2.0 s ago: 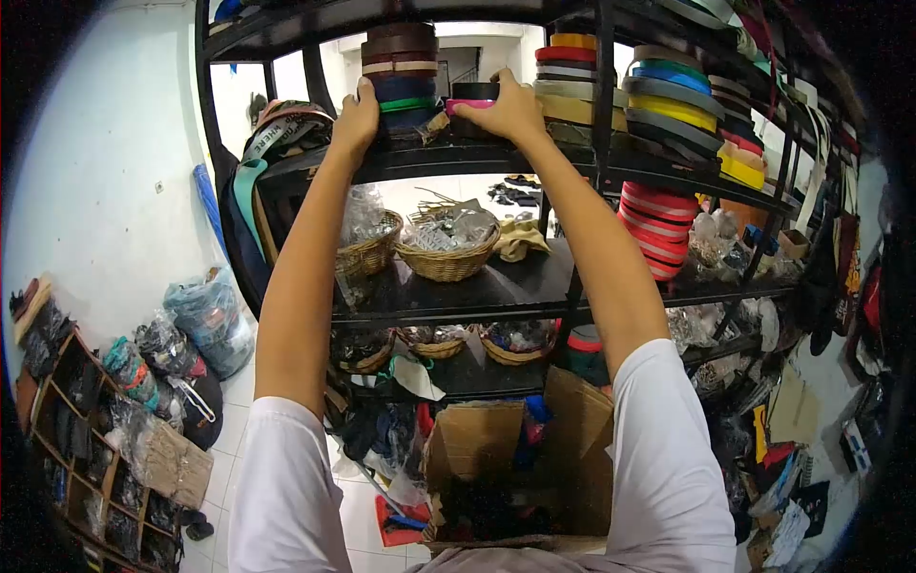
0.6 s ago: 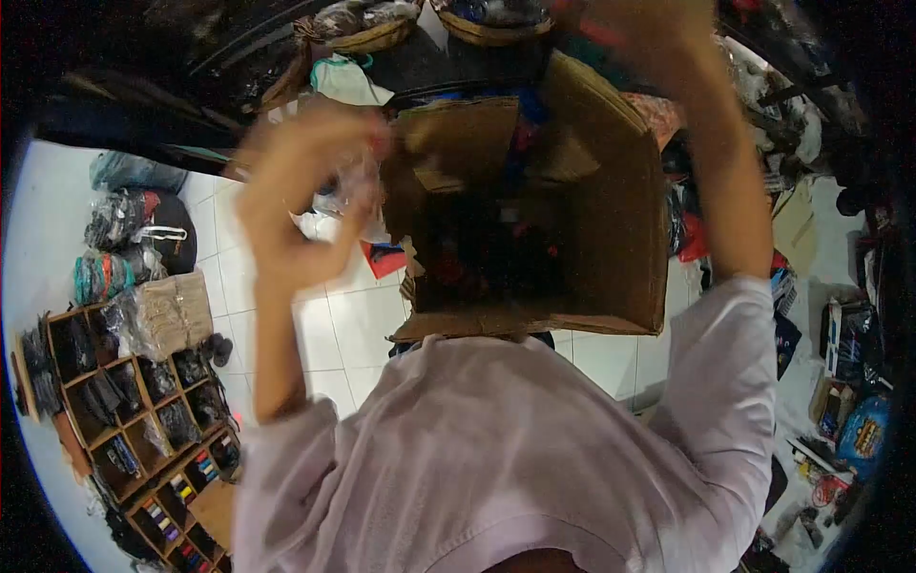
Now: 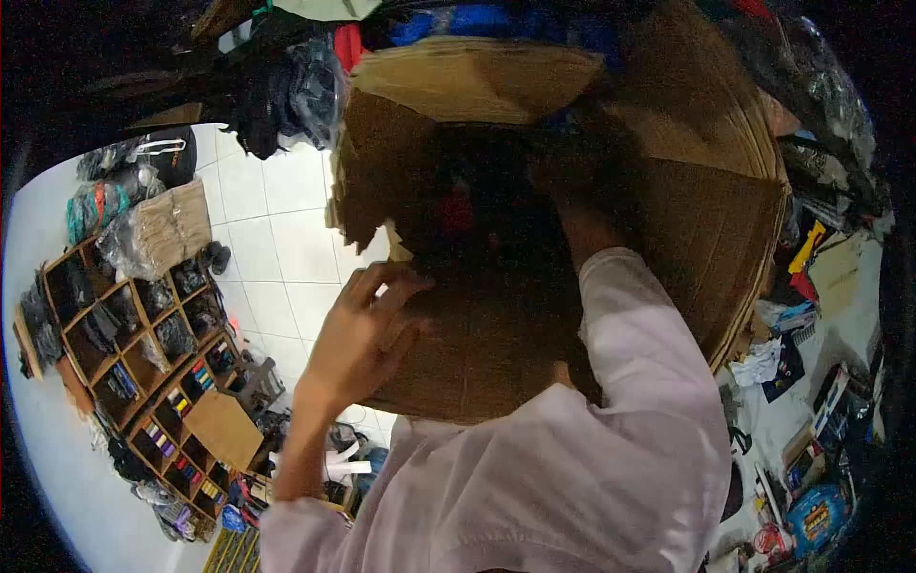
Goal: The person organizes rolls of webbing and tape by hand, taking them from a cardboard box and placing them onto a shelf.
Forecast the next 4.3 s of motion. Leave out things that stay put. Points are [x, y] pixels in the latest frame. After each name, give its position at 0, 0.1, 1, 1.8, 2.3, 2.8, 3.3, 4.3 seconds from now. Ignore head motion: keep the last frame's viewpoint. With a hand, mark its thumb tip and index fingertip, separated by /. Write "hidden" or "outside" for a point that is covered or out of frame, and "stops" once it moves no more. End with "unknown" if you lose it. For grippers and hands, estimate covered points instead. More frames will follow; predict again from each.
pale blue-grey webbing roll: hidden hidden [568, 229] [622, 181] hidden hidden hidden hidden
black webbing roll: hidden hidden hidden hidden [286, 528] [199, 504] hidden hidden
left hand: [421, 323]/[423, 279] [473, 290]/[490, 269] [484, 160]/[487, 147] unknown
right hand: [536, 225]/[533, 218] [545, 235]/[543, 227] [564, 225]/[563, 205] [654, 243]/[593, 160] unknown

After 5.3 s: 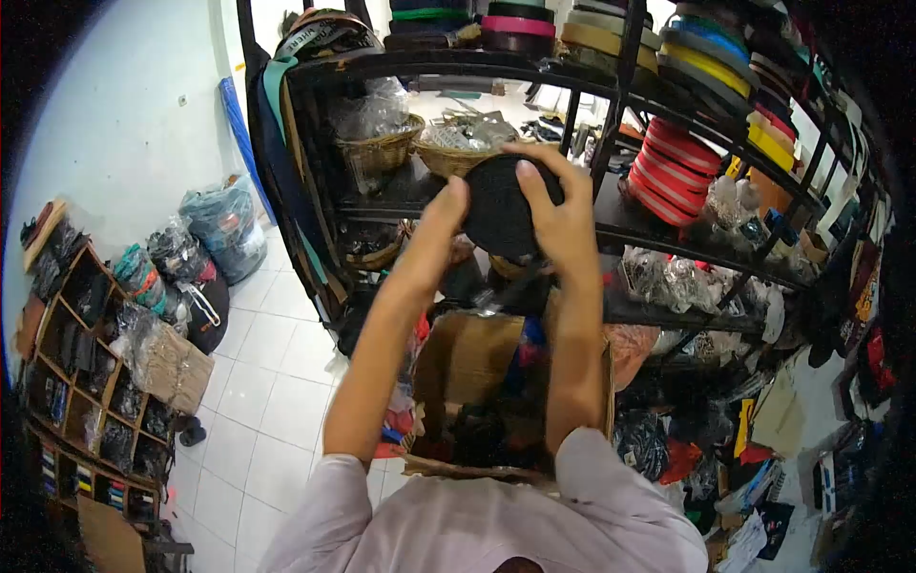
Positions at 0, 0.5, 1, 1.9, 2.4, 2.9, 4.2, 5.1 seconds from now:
black webbing roll: [511, 205] [474, 193] [509, 207] [477, 229] [447, 193] [601, 74] outside outside
left hand: [453, 178]/[483, 189] [456, 156]/[454, 160] [482, 205]/[475, 198] [447, 264]/[508, 247] [422, 215]/[420, 173] [575, 96]/[598, 35] outside outside
right hand: [521, 162]/[508, 150] [498, 149]/[491, 130] [553, 158]/[520, 166] [508, 194]/[479, 195] [483, 225]/[465, 171] [625, 115]/[633, 65] [538, 1]/outside outside

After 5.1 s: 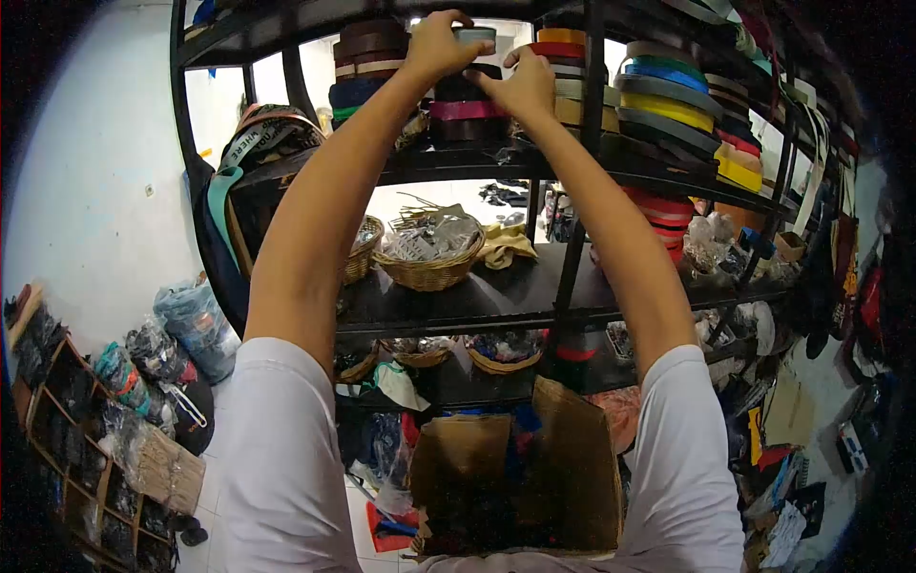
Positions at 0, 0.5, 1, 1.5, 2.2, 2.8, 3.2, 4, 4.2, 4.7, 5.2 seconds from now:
red webbing roll with grey stripe: hidden hidden hidden [471, 535] [480, 532] [488, 529] [527, 531] outside outside [332, 569] [437, 564]
cream webbing roll: hidden hidden hidden hidden [475, 491] [488, 491] [456, 513] [358, 565] outside [341, 555] [444, 532]
left hand: [493, 48]/[467, 22] [477, 52]/[457, 41] unknown
right hand: [471, 73]/[508, 67] [471, 92]/[502, 100] unknown

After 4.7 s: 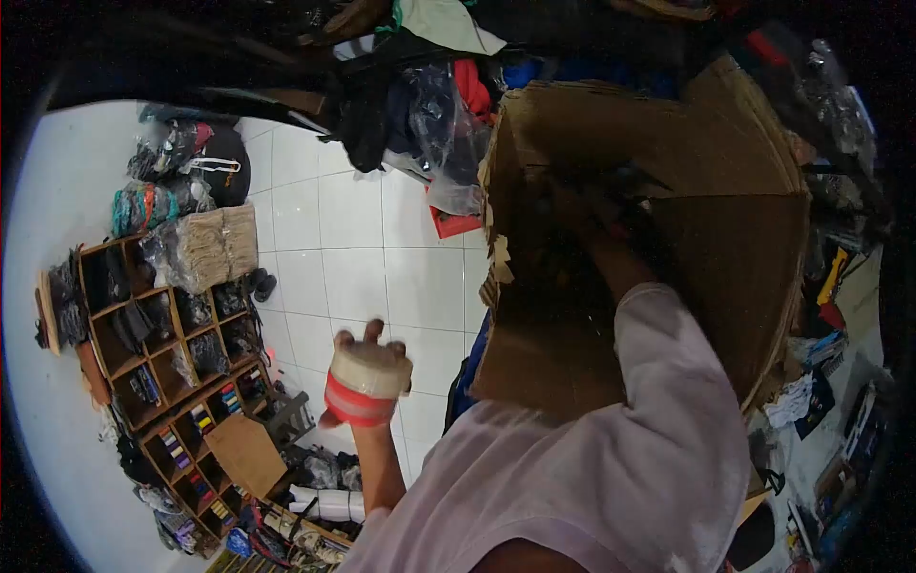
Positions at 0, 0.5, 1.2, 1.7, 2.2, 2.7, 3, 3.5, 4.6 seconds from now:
red webbing roll with grey stripe: [359, 401] [530, 515] outside hidden hidden hidden hidden hidden hidden
cream webbing roll: [369, 370] [562, 456] outside hidden hidden hidden hidden hidden hidden
left hand: [326, 431]/[342, 333] [546, 470]/[542, 484] unknown
right hand: [543, 205]/[541, 179] [657, 250]/[633, 162] unknown

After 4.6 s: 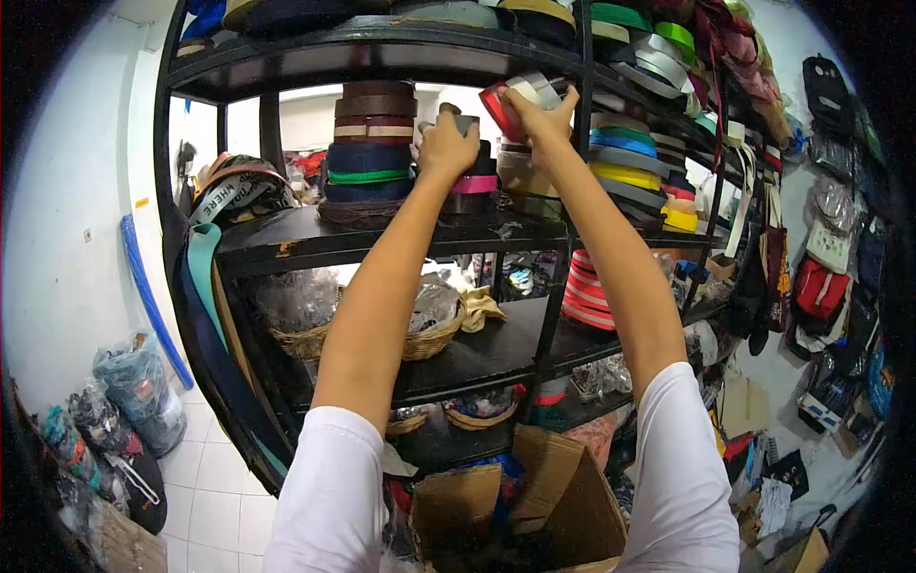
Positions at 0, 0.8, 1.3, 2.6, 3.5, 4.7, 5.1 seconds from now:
pale blue-grey webbing roll: [461, 126] hidden hidden [570, 112] [544, 135] [371, 337] [301, 93]
red webbing roll with grey stripe: [499, 112] [525, 131] [504, 111] [488, 122] [472, 126] stops
cream webbing roll: [518, 102] [540, 113] [505, 90] [486, 103] [468, 107] stops
grey ribbed webbing roll with rubber band: [537, 93] [553, 96] [507, 66] [484, 85] [460, 90] stops
small brown webbing roll: [558, 89] [569, 86] [579, 107] [608, 136] [599, 148] [506, 160] [474, 148]
left hand: [473, 128]/[452, 114] [547, 151]/[552, 69] [532, 108]/[478, 48] [511, 119]/[450, 71] [468, 101]/[417, 92] [403, 332]/[360, 287] [316, 79]/[299, 88]
right hand: [500, 97]/[569, 92] [537, 94]/[569, 85] [549, 97]/[575, 101] [565, 113]/[606, 128] [549, 141]/[581, 132] [503, 159]/[526, 131] [455, 146]/[469, 127]

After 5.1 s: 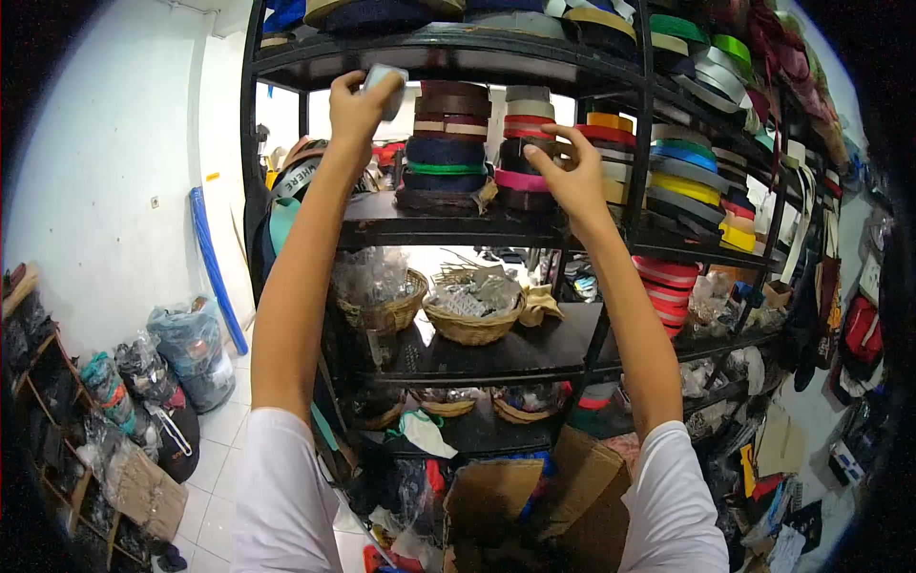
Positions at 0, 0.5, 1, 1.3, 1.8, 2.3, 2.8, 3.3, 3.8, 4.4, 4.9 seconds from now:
pale blue-grey webbing roll: [384, 89] [442, 65] [460, 71] [458, 72] [458, 72] [458, 72] hidden hidden hidden hidden hidden
small brown webbing roll: [541, 150] [552, 116] [561, 91] [564, 79] [534, 80] [535, 82] hidden hidden hidden hidden hidden
small orange webbing roll: hidden hidden hidden hidden hidden hidden hidden outside outside outside [511, 561]
left hand: [398, 78]/[381, 84] [441, 63]/[433, 67] [451, 70]/[426, 67] [546, 132]/[528, 86] [540, 128]/[515, 102] [547, 146]/[529, 113] outside outside outside [518, 569]/[512, 552] [518, 571]/[514, 561]
right hand: [524, 147]/[537, 131] [474, 112]/[482, 85] [519, 107]/[537, 95] [564, 79]/[575, 86] [529, 79]/[534, 81] [556, 89]/[565, 85] [580, 510]/[571, 516] [556, 547]/[550, 539] outside/[511, 566] [520, 564]/[503, 555] [550, 555]/[535, 543]

